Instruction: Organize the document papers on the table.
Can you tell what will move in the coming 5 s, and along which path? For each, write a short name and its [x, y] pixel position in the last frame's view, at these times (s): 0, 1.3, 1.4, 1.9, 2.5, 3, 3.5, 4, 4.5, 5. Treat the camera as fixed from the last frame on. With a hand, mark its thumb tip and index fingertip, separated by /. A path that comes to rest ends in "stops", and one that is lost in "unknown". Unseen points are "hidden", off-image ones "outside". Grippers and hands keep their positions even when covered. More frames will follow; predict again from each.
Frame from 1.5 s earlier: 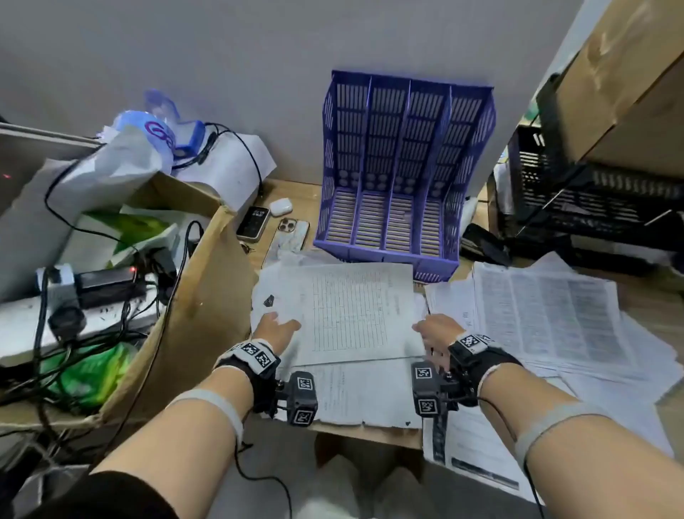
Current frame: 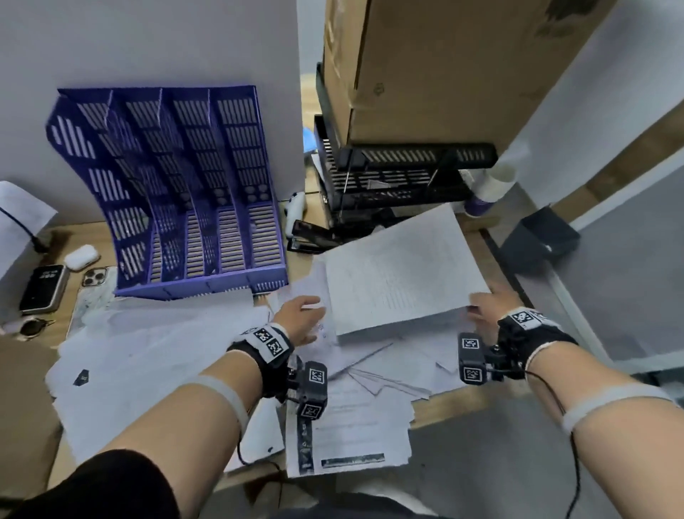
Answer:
paper stack topped by a table form: [401, 273] [486, 303] [488, 307] [427, 298] [362, 295] [366, 295] [380, 296] [367, 326] [354, 311] [362, 238]
loose printed sheets: [395, 358] [396, 288] [393, 285] [359, 259] [379, 360] [379, 360] hidden hidden hidden hidden
left hand: [325, 310]/[325, 303] [350, 303]/[337, 291] [358, 293]/[336, 285] [333, 313]/[334, 305] [304, 348]/[296, 355] [324, 324]/[307, 316] [336, 285]/[334, 274] [306, 319]/[270, 306] [325, 319]/[317, 306] [344, 251]/[335, 226]
right hand: [473, 300]/[468, 291] [529, 348]/[539, 343] [525, 350]/[536, 346] [482, 322]/[476, 310] [409, 268]/[407, 261] [413, 293]/[417, 272] [408, 265]/[407, 239] [392, 277]/[383, 268] [389, 263]/[377, 255] [406, 227]/[414, 182]

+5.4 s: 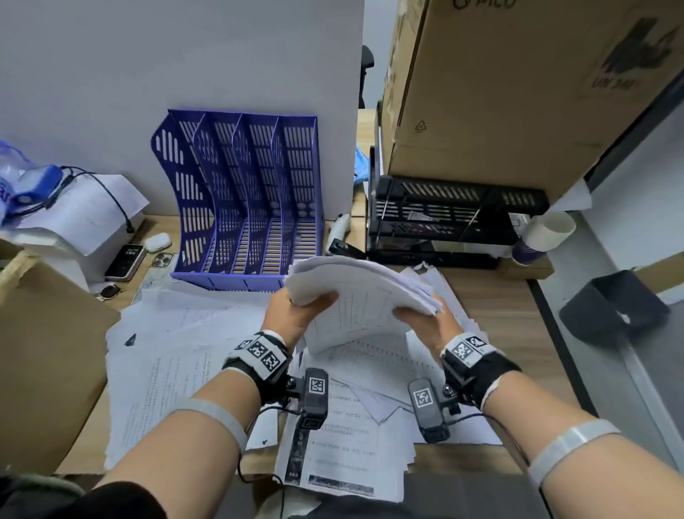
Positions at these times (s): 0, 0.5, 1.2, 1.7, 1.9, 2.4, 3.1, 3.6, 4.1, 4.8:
paper stack topped by a table form: [361, 302] [367, 300] [370, 374] [366, 370] [358, 391] [360, 381] [374, 341] [371, 362] [383, 353] [373, 317]
left hand: [337, 294]/[327, 283] [342, 302]/[334, 288] [319, 364]/[318, 368] [308, 331]/[324, 356] [311, 328]/[326, 357] [336, 370]/[339, 351] [341, 383]/[335, 392] [339, 347]/[328, 335] [356, 341]/[344, 333] [335, 305]/[343, 294]
right hand: [397, 313]/[391, 291] [398, 307]/[399, 296] [425, 357]/[435, 370] [392, 318]/[381, 314] [351, 362]/[324, 349] [405, 371]/[412, 344] [421, 318]/[420, 298] [412, 351]/[421, 329] [394, 354]/[408, 309] [401, 296]/[419, 275]

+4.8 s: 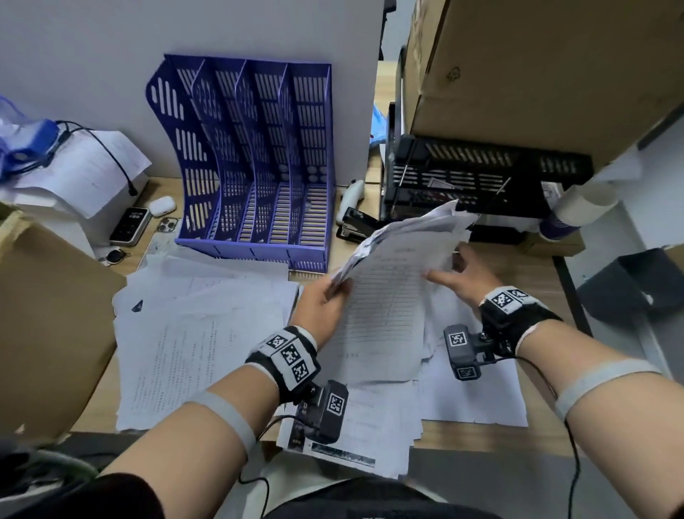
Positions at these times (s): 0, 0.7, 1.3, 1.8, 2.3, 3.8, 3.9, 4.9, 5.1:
paper stack topped by a table form: [387, 294] [395, 249] [402, 273] [374, 251] [400, 267] [430, 292] [429, 282] [365, 363] [363, 365]
left hand: [347, 281]/[355, 269] [355, 256]/[349, 253] [380, 281]/[368, 271] [346, 264]/[362, 261] [328, 292]/[328, 286] [376, 307]/[379, 291] [376, 287]/[380, 272] [315, 357]/[303, 341] [308, 351]/[305, 353]
right hand: [418, 272]/[438, 250] [437, 254]/[439, 241] [430, 306]/[427, 294] [426, 307]/[417, 302] [468, 260]/[471, 259] [482, 302]/[500, 275] [476, 290]/[504, 243] [399, 371]/[425, 361] [405, 373]/[405, 368]

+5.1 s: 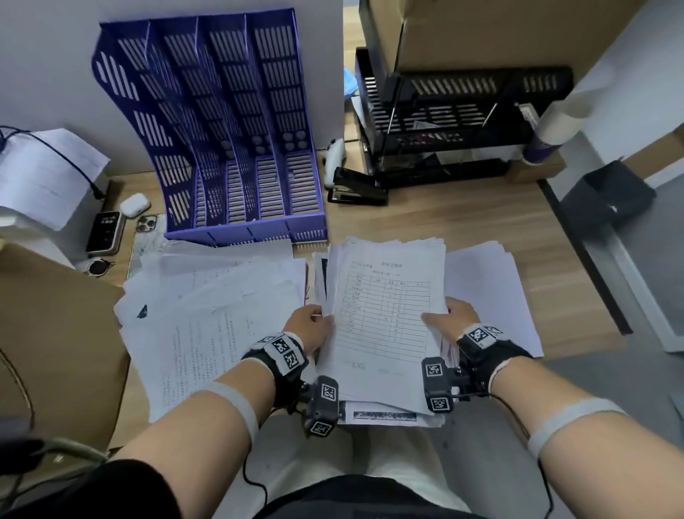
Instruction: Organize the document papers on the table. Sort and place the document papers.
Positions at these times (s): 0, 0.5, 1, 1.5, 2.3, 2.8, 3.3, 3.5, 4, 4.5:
paper stack topped by a table form: [383, 319] [400, 312] [381, 309] [374, 229] [371, 210] [442, 256] [430, 281] stops
stack of printed text papers: [208, 326] [208, 326] [208, 326] [208, 326] [208, 326] [208, 326] [220, 323] [210, 332] [221, 328] [232, 349]
papers with black border print: [379, 415] [379, 415] [387, 392] hidden hidden hidden hidden hidden hidden hidden
left hand: [330, 316]/[327, 318] [325, 310]/[314, 319] [331, 294]/[302, 284] [343, 232]/[336, 220] [338, 215]/[342, 210] [367, 291]/[371, 282] [192, 332]/[174, 327] [173, 373]/[149, 376] [171, 366]/[155, 348] [184, 387]/[184, 383]
right hand: [427, 315]/[425, 311] [447, 301]/[441, 294] [420, 294]/[421, 285] [419, 229]/[413, 210] [436, 258]/[448, 264] [513, 194]/[517, 174] [328, 311]/[329, 303] [286, 326]/[299, 315] [291, 322]/[306, 299] [304, 375]/[313, 384]

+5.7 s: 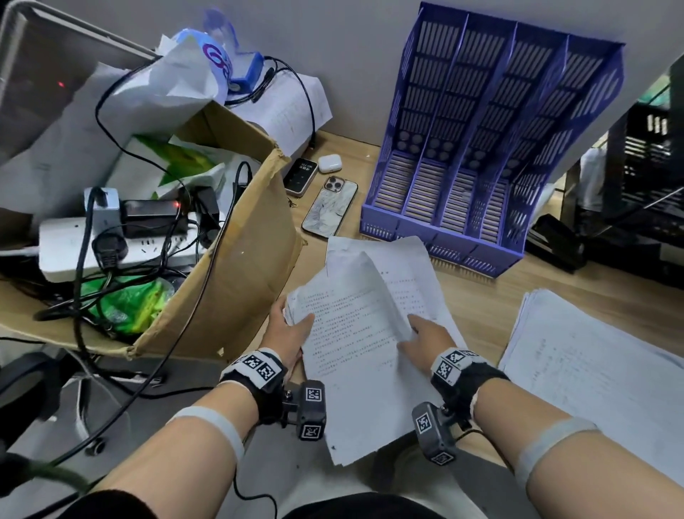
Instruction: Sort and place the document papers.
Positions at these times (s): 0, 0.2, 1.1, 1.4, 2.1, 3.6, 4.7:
stack of printed text papers: [369, 342] [383, 330] [384, 325] [376, 329] [438, 268] outside outside
left hand: [315, 316]/[295, 298] [312, 317]/[297, 311] [315, 273]/[312, 291] [335, 301]/[313, 292] [375, 278]/[377, 251] [504, 323]/[502, 305] [472, 353]/[445, 368]
right hand: [402, 342]/[405, 337] [457, 320]/[452, 312] [452, 314]/[444, 304] [423, 325]/[435, 315] [482, 277]/[491, 243] outside [611, 373]/[621, 367]

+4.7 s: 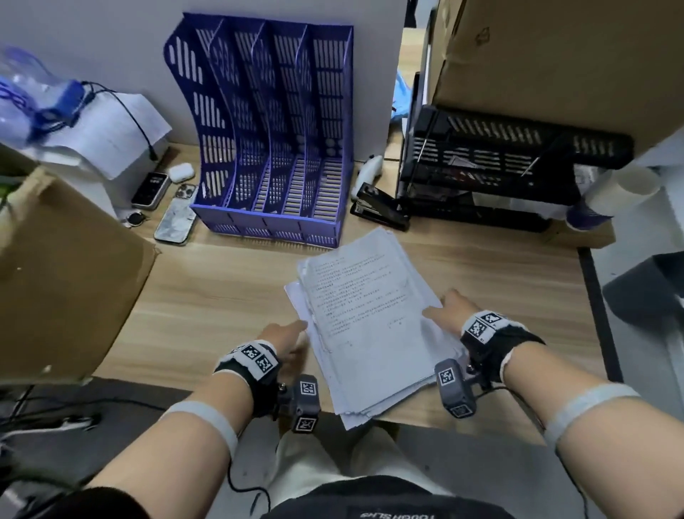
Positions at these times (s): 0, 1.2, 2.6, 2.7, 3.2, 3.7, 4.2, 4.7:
stack of printed text papers: [369, 321] [298, 290] [270, 325] [269, 327] [264, 306] stops
single printed text sheet: hidden hidden [268, 325] [268, 327] [277, 328] [312, 333] [409, 332] [542, 355]
left hand: [307, 320]/[295, 340] [252, 291]/[264, 268] [229, 298]/[225, 284] [227, 303]/[230, 303] [239, 308]/[239, 281] [270, 312]/[265, 286] [363, 321]/[371, 308] [482, 336]/[485, 317]
right hand: [423, 310]/[442, 304] [327, 296]/[353, 277] [322, 327]/[334, 316] [315, 335]/[320, 330] [321, 333]/[325, 325] [350, 341]/[357, 331] [460, 340]/[470, 331] [629, 389]/[615, 369]

